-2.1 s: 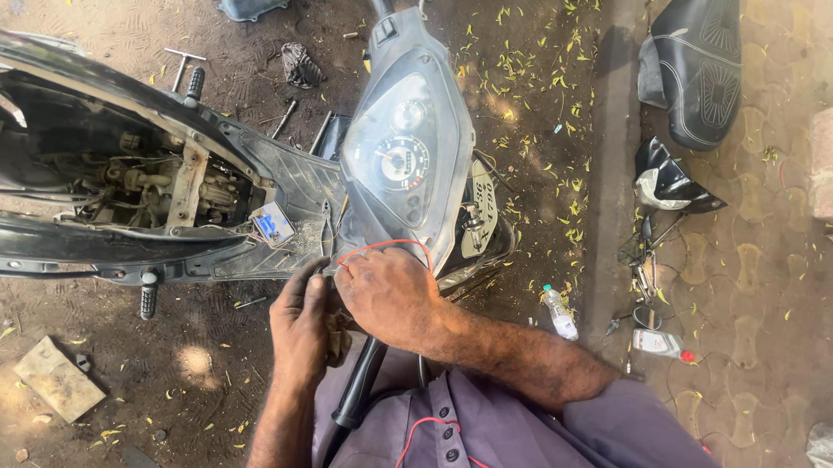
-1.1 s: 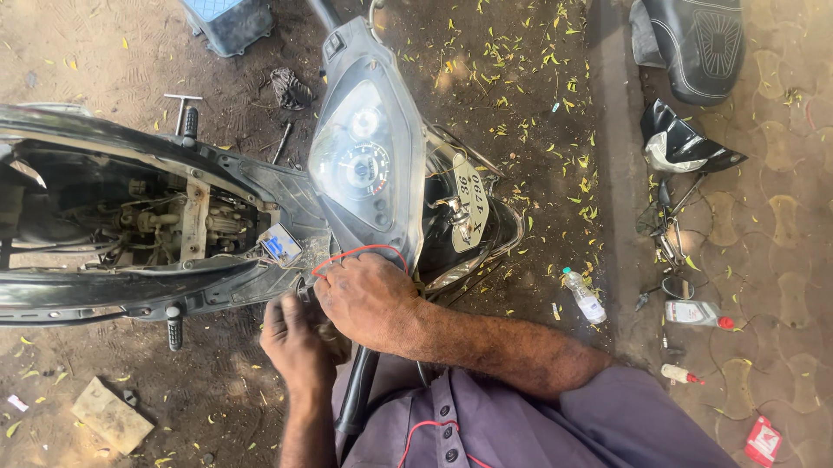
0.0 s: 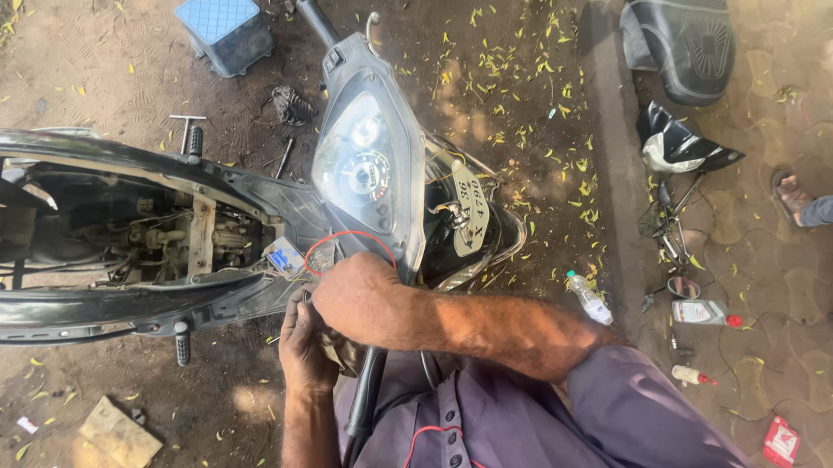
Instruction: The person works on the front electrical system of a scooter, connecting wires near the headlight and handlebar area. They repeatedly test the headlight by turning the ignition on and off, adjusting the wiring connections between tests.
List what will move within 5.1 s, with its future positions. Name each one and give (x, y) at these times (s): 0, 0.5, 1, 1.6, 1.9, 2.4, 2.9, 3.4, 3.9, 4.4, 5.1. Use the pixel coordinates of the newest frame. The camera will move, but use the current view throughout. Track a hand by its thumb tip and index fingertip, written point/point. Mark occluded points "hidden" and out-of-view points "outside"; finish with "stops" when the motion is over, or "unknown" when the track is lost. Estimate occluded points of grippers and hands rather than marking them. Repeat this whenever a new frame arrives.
black wiring connector with dirty sleeve: (312, 309) (308, 305) (305, 300) (301, 298) (301, 294) (301, 293) (322, 300) (334, 301) (348, 321) (341, 296) (347, 297)
left hand: (299, 304)/(312, 287) (305, 307)/(309, 288) (295, 304)/(306, 285) (294, 306)/(300, 284) (292, 303)/(296, 279) (290, 301)/(299, 283) (310, 296)/(321, 281) (325, 300)/(334, 287) (336, 323)/(343, 305) (336, 303)/(340, 291) (346, 295)/(350, 287)
right hand: (346, 315)/(348, 306) (319, 311)/(330, 296) (327, 312)/(334, 298) (325, 309)/(331, 295) (330, 311)/(333, 296) (329, 308)/(331, 290) (419, 329)/(413, 319) (442, 361)/(439, 366) (385, 379)/(379, 378) (347, 322)/(343, 312) (339, 315)/(345, 303)

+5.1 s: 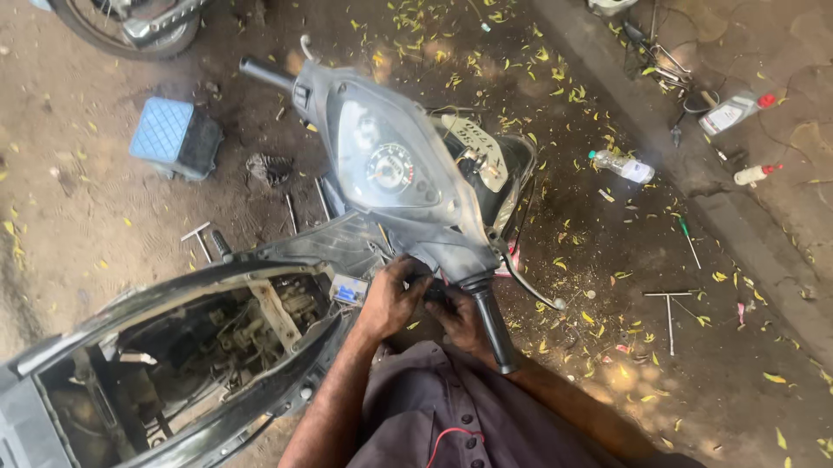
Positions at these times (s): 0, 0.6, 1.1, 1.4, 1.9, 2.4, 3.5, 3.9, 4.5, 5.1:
right hand: (429, 305)/(426, 294) (429, 305)/(425, 291) (426, 303)/(424, 298) (424, 303)/(426, 308) (422, 307)/(421, 302) (421, 304)/(422, 304) (422, 304)/(424, 311) (423, 303)/(417, 305) (423, 305)/(433, 315) (422, 302)/(423, 309)

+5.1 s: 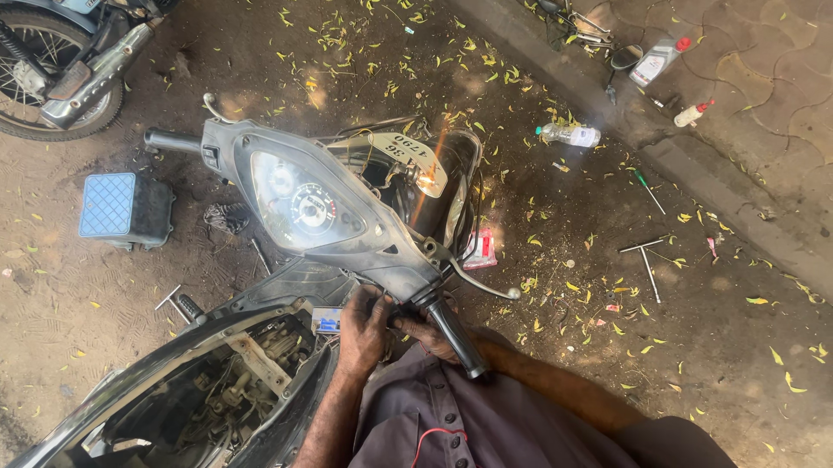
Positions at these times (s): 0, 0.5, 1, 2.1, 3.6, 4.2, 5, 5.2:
right hand: (395, 323)/(400, 329) (399, 323)/(402, 326) (397, 323)/(399, 326) (398, 323)/(408, 336) (403, 326)/(413, 339) (402, 327)/(419, 345) (406, 326)/(415, 329) (406, 326)/(415, 334)

